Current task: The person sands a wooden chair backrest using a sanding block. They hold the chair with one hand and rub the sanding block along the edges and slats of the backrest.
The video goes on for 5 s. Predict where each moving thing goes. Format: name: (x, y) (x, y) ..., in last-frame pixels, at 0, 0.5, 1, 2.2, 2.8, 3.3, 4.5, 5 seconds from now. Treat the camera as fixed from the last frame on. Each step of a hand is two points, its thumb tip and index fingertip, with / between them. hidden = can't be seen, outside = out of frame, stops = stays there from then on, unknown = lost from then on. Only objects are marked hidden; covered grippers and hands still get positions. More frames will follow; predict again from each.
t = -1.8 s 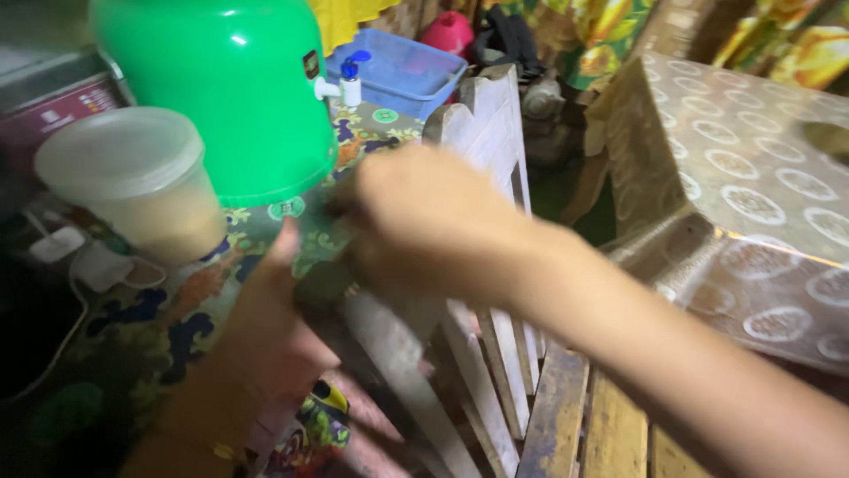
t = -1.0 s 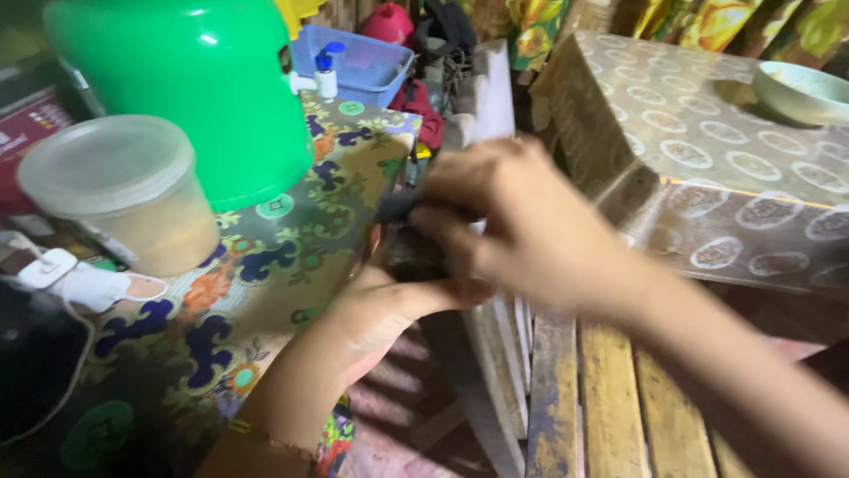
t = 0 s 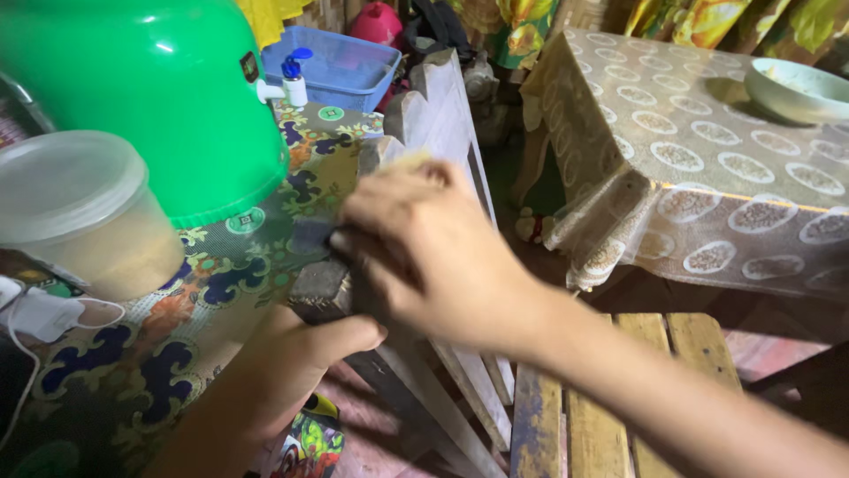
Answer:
folded yellow and black sandpaper: (352, 210) (360, 206) (364, 208) (387, 124) (391, 154) (386, 147) (415, 183) (396, 157)
left hand: (365, 335)/(378, 324) (367, 329)/(371, 298) (364, 330)/(370, 302) (379, 267)/(413, 179) (412, 279)/(421, 238) (409, 265)/(427, 211) (402, 302)/(432, 240) (355, 291)/(402, 233)
right hand: (365, 248)/(356, 231) (351, 267)/(346, 245) (358, 269)/(365, 259) (378, 148)/(349, 110) (382, 191)/(375, 152) (373, 180)/(381, 150) (414, 218)/(384, 173) (376, 196)/(351, 157)

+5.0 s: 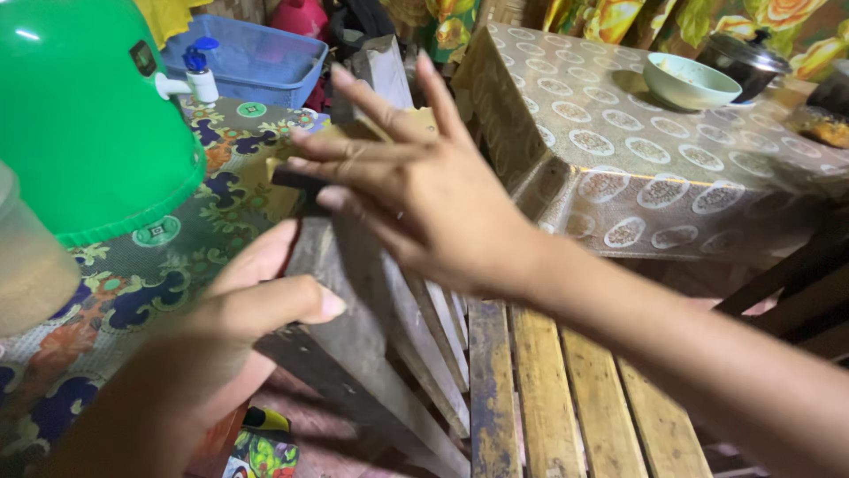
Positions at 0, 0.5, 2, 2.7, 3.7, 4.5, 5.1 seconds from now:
folded yellow and black sandpaper: (348, 157) (309, 193) (268, 165) (208, 215) (270, 237) (247, 249) (297, 34)
left hand: (314, 303)/(359, 236) (290, 301)/(335, 250) (301, 309)/(300, 255) (219, 333)/(225, 288) (301, 355)/(293, 307) (278, 321)/(299, 279) (308, 131)/(343, 151)
right hand: (329, 199)/(297, 160) (295, 248)/(266, 213) (289, 190)/(258, 160) (222, 247)/(224, 231) (289, 292)/(273, 261) (287, 310)/(261, 287) (326, 50)/(321, 112)

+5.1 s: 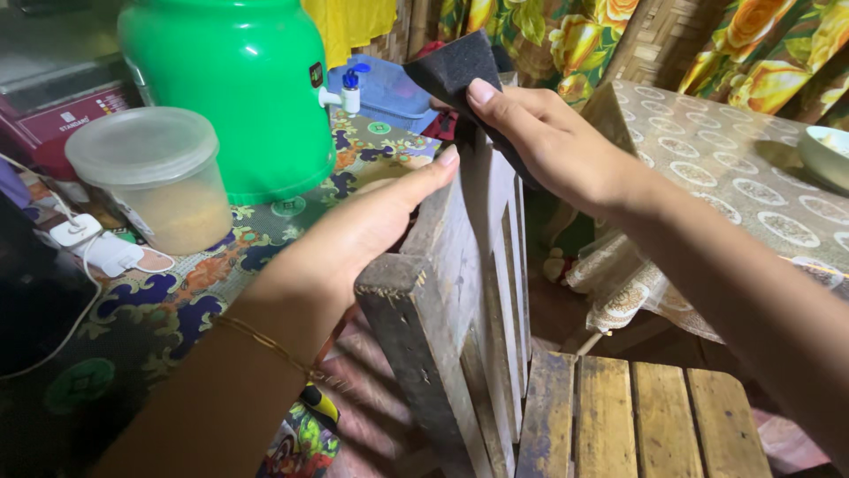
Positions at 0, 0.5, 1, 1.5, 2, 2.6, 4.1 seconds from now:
folded yellow and black sandpaper: (460, 77) (470, 140) (477, 172) (468, 154) (464, 115) (429, 120) (439, 167)
left hand: (452, 156)/(473, 177) (482, 235)/(501, 225) (468, 256)/(460, 246) (492, 256)/(490, 254) (475, 268)/(487, 227) (444, 283)/(486, 215) (438, 305)/(454, 246)
right hand: (481, 92)/(462, 141) (480, 184)/(483, 163) (482, 227)/(476, 194) (477, 182)/(472, 156) (472, 124)/(486, 103) (436, 155)/(441, 127) (480, 210)/(428, 159)

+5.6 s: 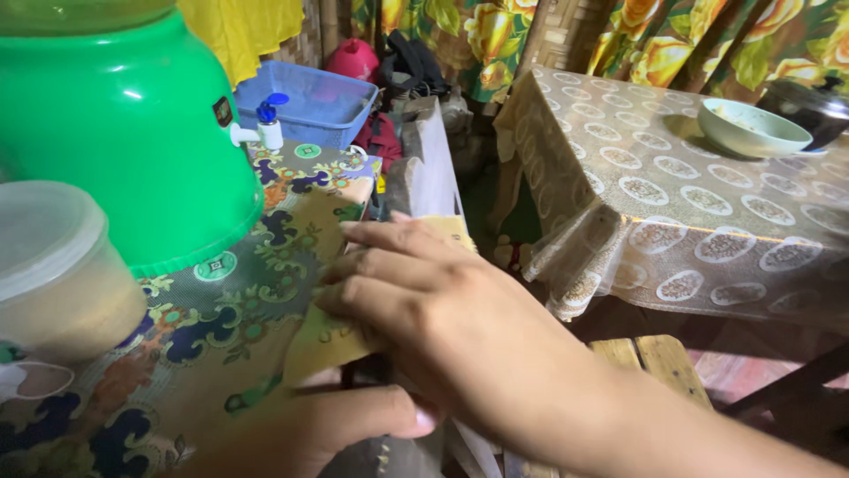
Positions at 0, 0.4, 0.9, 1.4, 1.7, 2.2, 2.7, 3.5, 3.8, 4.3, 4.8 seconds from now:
folded yellow and black sandpaper: (352, 319) (334, 312) (300, 246) (283, 237) (266, 237) (269, 211) (235, 213) (317, 233) (390, 229) (320, 225) (288, 232)
left hand: (400, 431)/(427, 345) (364, 412)/(403, 315) (343, 381)/(368, 317) (303, 373)/(338, 319) (304, 389)/(350, 320) (293, 408)/(319, 335) (275, 397)/(300, 317) (248, 274)/(330, 260) (340, 173)/(375, 179) (297, 171)/(316, 152) (218, 220)/(241, 226)
right hand: (380, 339)/(341, 295) (357, 378)/(281, 331) (294, 297)/(252, 244) (284, 283)/(243, 245) (271, 267)/(251, 222) (297, 227)/(273, 203) (265, 215)/(248, 195) (361, 257)/(333, 224) (405, 290)/(391, 203) (336, 274)/(336, 203) (315, 260)/(277, 209)

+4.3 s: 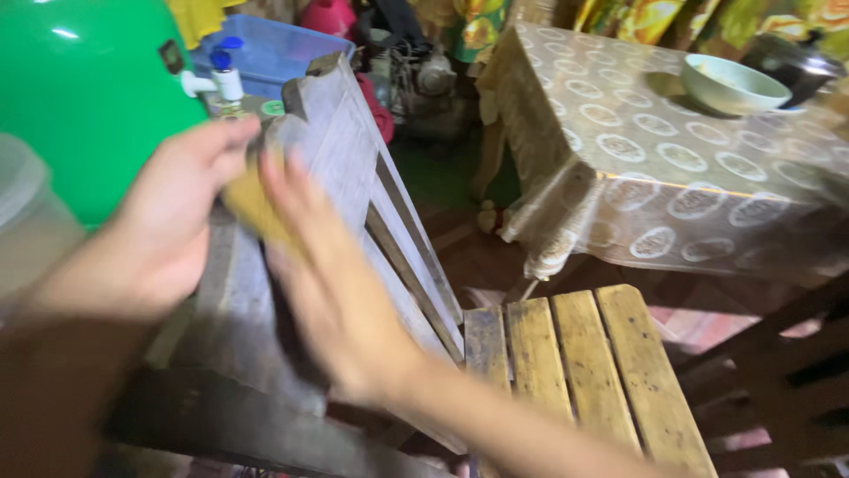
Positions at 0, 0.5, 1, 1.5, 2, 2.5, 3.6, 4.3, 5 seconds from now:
folded yellow and black sandpaper: (259, 206) (236, 213) (189, 213) (152, 178) (251, 103) hidden (326, 170) (351, 188) (348, 194)
left hand: (240, 146)/(263, 123) (159, 202)/(189, 208) (107, 142)/(192, 166) (150, 80)/(214, 114) (252, 139)/(249, 125) (305, 131)/(313, 109) (303, 134)/(312, 119) (279, 160)/(276, 116) (328, 180)/(332, 180)
right hand: (281, 260)/(277, 181) (270, 242)/(222, 188) (194, 266)/(198, 207) (172, 240)/(159, 187) (254, 136)/(257, 103) (292, 171)/(291, 154) (326, 195)/(323, 172) (363, 205)/(358, 187) (348, 205)/(349, 192)

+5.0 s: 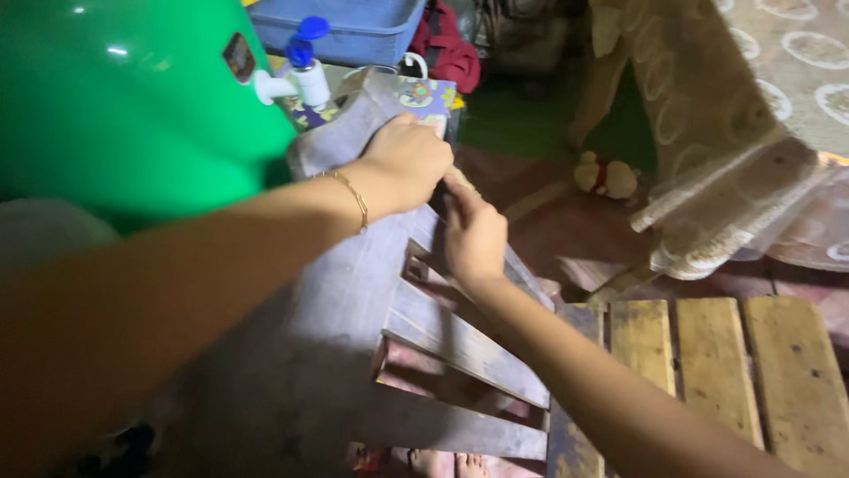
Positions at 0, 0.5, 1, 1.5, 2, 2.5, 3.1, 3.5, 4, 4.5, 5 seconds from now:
folded yellow and black sandpaper: (454, 182) (372, 152) (370, 228) (353, 182) (416, 134) (443, 226) (472, 241) (451, 233) (435, 195) (458, 217) (476, 235)
left hand: (428, 165)/(432, 163) (346, 193)/(368, 174) (351, 294)/(353, 237) (337, 254)/(344, 221) (387, 145)/(388, 146) (463, 267)/(460, 264) (464, 268)/(463, 259) (445, 272)/(447, 262) (443, 252)/(443, 242) (429, 234)/(429, 222) (484, 279)/(482, 261)
right hand: (454, 198)/(453, 178) (410, 211)/(387, 170) (388, 282)/(367, 240) (382, 238)/(364, 195) (399, 163)/(394, 133) (462, 285)/(465, 275) (473, 281)/(482, 251) (451, 299)/(461, 248) (447, 267)/(455, 221) (437, 251)/(438, 224) (501, 305)/(510, 270)

